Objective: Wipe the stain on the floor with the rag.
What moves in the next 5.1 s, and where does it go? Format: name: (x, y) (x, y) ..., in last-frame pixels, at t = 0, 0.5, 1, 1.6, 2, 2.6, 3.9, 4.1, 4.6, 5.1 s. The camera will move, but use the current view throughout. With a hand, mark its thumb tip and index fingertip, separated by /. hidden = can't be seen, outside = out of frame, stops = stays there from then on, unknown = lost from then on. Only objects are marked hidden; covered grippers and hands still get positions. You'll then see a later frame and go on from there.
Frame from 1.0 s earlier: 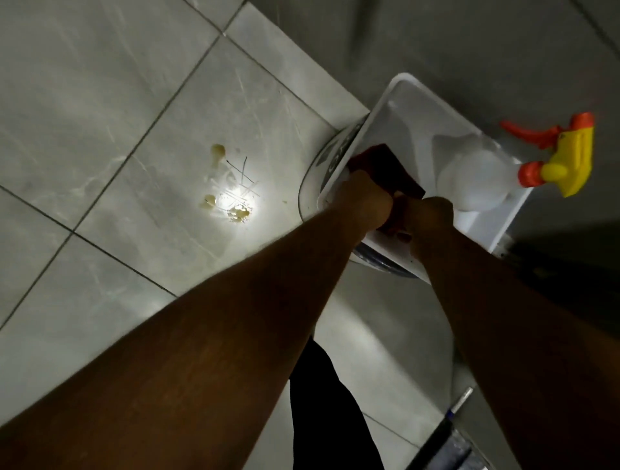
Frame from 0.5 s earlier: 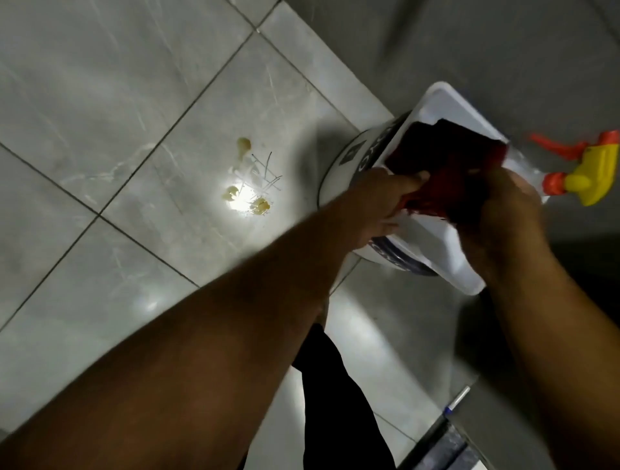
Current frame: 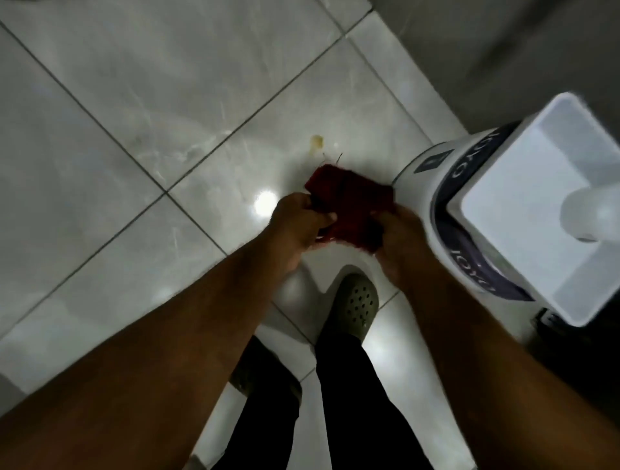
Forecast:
red rag: (351, 205) (311, 215) (331, 216) (331, 213) (298, 191) (313, 144) (376, 142) (350, 162) (284, 179) (301, 182)
left hand: (335, 218)/(333, 208) (271, 215)/(252, 191) (250, 217)/(223, 188) (237, 208)/(206, 177) (236, 208)/(207, 176) (234, 202)/(202, 169) (225, 197)/(187, 169) (225, 200)/(188, 172) (221, 206)/(189, 176) (214, 208)/(179, 181)
right hand: (368, 214)/(363, 203) (325, 219)/(341, 202) (318, 244)/(333, 214) (317, 234)/(326, 208) (285, 215)/(291, 190) (291, 159)/(305, 139) (347, 150)/(375, 134) (311, 159)/(346, 154) (290, 207)/(286, 186) (267, 202)/(292, 182)

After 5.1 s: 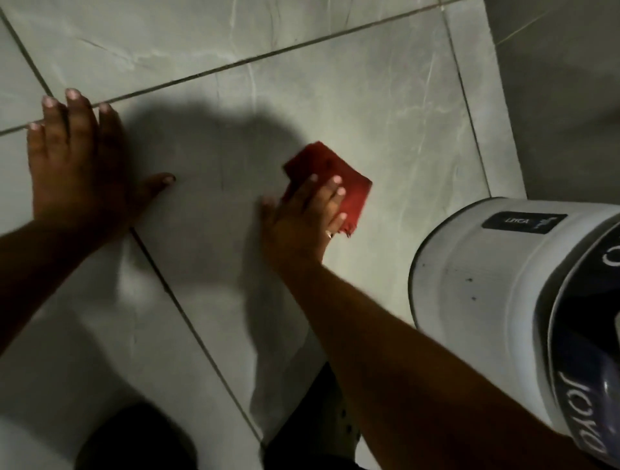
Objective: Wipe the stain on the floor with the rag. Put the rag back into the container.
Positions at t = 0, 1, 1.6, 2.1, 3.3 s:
red rag: (327, 186) (269, 98) (290, 225) (283, 239) outside
left hand: (161, 177)/(105, 104) (162, 168)/(93, 81) (183, 207)/(126, 144) (274, 251)/(258, 238) outside
right hand: (263, 198)/(310, 181) (246, 159)/(253, 110) (251, 268)/(275, 226) (304, 236)/(309, 235) outside

